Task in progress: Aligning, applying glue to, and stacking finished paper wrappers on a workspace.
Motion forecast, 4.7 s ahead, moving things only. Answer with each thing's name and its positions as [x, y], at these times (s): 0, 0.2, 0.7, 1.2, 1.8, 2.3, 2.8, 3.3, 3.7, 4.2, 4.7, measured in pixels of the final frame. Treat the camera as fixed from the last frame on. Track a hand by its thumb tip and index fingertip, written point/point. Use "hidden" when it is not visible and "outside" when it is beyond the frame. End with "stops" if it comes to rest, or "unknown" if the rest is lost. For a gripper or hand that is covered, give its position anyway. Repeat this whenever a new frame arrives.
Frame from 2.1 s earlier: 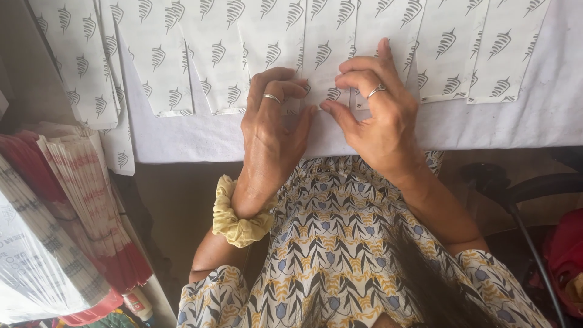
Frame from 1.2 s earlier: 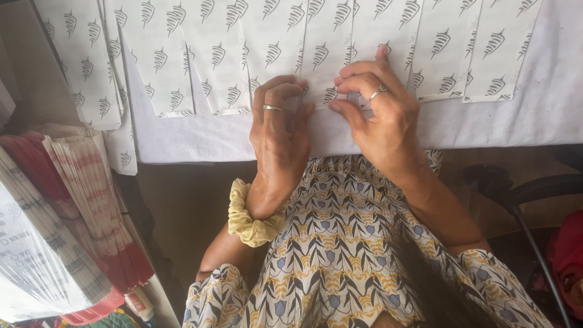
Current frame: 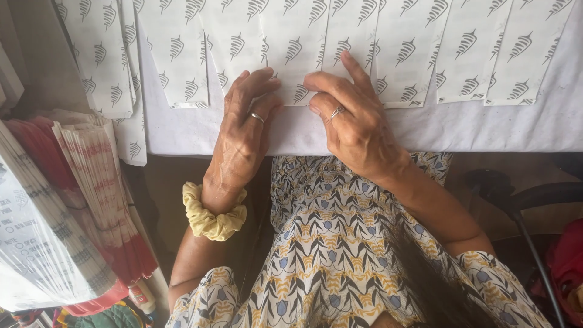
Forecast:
left hand: [277, 105]/[278, 99] [275, 101]/[271, 103] [272, 95]/[263, 93] [275, 96]/[267, 83] [233, 110]/[227, 99] [223, 108]/[221, 106] [218, 97]/[217, 99] [223, 92]/[202, 92] [236, 90]/[208, 81] [156, 108]/[156, 97] [162, 101]/[163, 108]
right hand: [317, 95]/[313, 103] [313, 95]/[315, 107] [303, 92]/[309, 92] [311, 92]/[310, 92] [284, 106]/[277, 95] [251, 106]/[254, 102] [254, 89]/[256, 103] [241, 92]/[246, 83] [252, 88]/[248, 88] [223, 93]/[212, 90] [198, 90]/[209, 104]

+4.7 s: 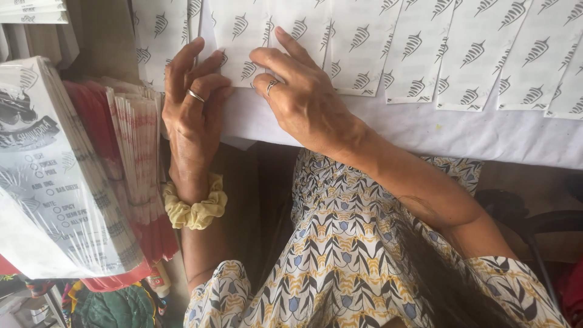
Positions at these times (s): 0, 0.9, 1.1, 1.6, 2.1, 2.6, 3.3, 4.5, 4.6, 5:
stack of printed white paper wrappers: [362, 44] [362, 44] [362, 44] [362, 44] [362, 44] [362, 44] [362, 44] [456, 23] [465, 25] [529, 36]
left hand: [225, 79]/[226, 87] [230, 78]/[221, 74] [232, 79]/[217, 61] [250, 70]/[204, 51] [230, 73]/[209, 60] [324, 140]/[318, 125] [254, 136]/[288, 133] outside outside [547, 33]/outside
right hand: [265, 72]/[272, 88] [260, 75]/[266, 81] [242, 82]/[258, 65] [272, 70]/[260, 74] [279, 70]/[257, 63] [357, 161]/[344, 131] [494, 147]/[492, 148] [504, 5]/outside [501, 14]/outside [539, 26]/outside

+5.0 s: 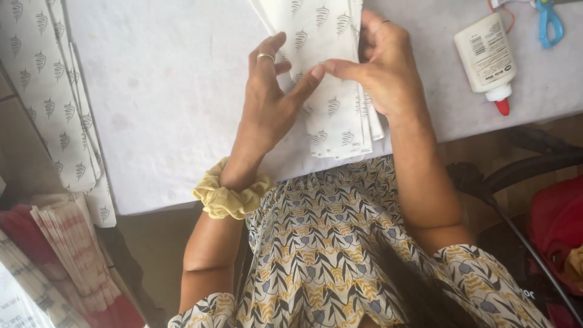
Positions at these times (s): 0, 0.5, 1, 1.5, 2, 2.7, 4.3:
stack of printed white paper wrappers: [330, 68] [271, 81] [314, 104] [341, 91] [339, 105] [353, 125] [414, 170]
left hand: [319, 72]/[283, 44] [241, 77]/[128, 17] [269, 108]/[238, 52] [285, 114]/[260, 66] [282, 111]/[265, 75] [460, 163]/[457, 145] [420, 151]/[423, 160]
right hand: [325, 64]/[354, 11] [339, 67]/[297, 66] [403, 78]/[404, 79] [482, 117]/[451, 54] [415, 112]/[430, 87] [436, 139]/[486, 132] [439, 161]/[433, 144]

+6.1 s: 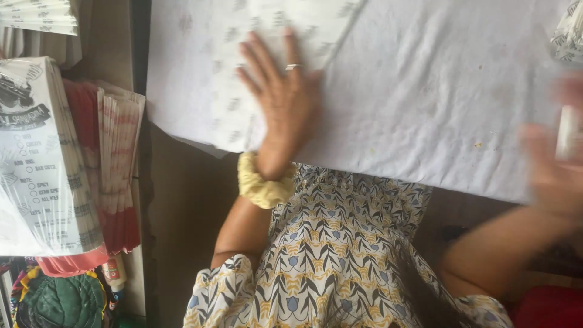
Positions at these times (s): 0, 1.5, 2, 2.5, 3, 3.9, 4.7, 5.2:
printed white paper wrapper: hidden [446, 92] [449, 98] [479, 103] stops
printed white paper wrapper: hidden [384, 67] [384, 67] [425, 83] [424, 90] [430, 91] stops
printed white paper wrapper: hidden [355, 80] [355, 80] [355, 80] [355, 80] [377, 79] [377, 82] [375, 84]
left hand: [315, 65]/[284, 32] [423, 143]/[427, 139] [389, 125]/[419, 114] [409, 139]/[426, 123] [402, 139]/[403, 135] [366, 138]/[377, 114] [360, 127]/[362, 122] [356, 119]/[361, 115]

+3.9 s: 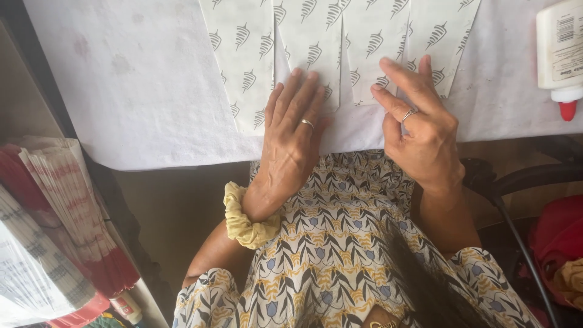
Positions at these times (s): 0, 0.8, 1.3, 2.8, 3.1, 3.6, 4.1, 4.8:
white glue bottle with red tip: [562, 50] [562, 50] [562, 50] [562, 50] [562, 50] [564, 56] [577, 104] [496, 99]
printed white paper wrapper: [244, 62] [244, 62] [244, 62] [250, 72] [252, 58] [244, 45] stops
left hand: [322, 114]/[322, 87] [309, 107]/[308, 102] [300, 100]/[304, 95] [256, 118]/[244, 115] [249, 113]/[246, 101] [312, 93]/[315, 87] [424, 90]/[420, 91] [419, 108]/[430, 84]
right hand: [392, 99]/[372, 89] [322, 102]/[329, 103] [327, 98]/[327, 97] [262, 115]/[267, 119] [275, 115]/[269, 110] [551, 70]/outside [540, 116]/outside [474, 109]/[533, 91]

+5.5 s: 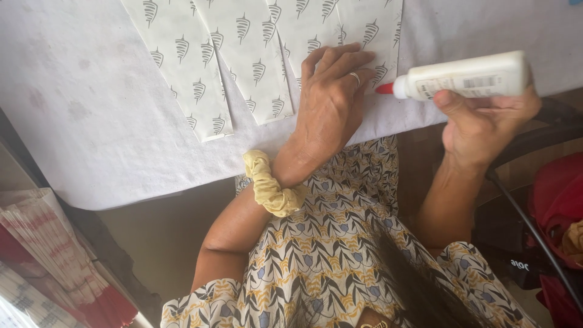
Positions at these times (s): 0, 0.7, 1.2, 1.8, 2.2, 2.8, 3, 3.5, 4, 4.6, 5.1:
white glue bottle with red tip: [463, 77] [479, 68] [372, 82] [378, 83] [446, 70] [313, 94] [308, 95] [313, 96] [355, 79] [213, 117] [245, 112]
left hand: [366, 78]/[373, 76] [317, 82]/[313, 83] [321, 103]/[319, 83] [305, 92]/[316, 83] [274, 92]/[289, 78] [272, 126]/[262, 100] [270, 119]/[261, 101] [261, 105]/[262, 98] [208, 112]/[205, 112] [209, 146]/[192, 125] [201, 129]/[194, 126]
right hand: [440, 92]/[504, 69] [457, 86]/[506, 72] [362, 102]/[413, 68] [369, 103]/[418, 70] [427, 89]/[474, 75] [311, 111]/[341, 79] [305, 112]/[324, 85] [310, 112]/[333, 87] [349, 102]/[389, 72] [222, 133]/[230, 104] [245, 125]/[271, 112]

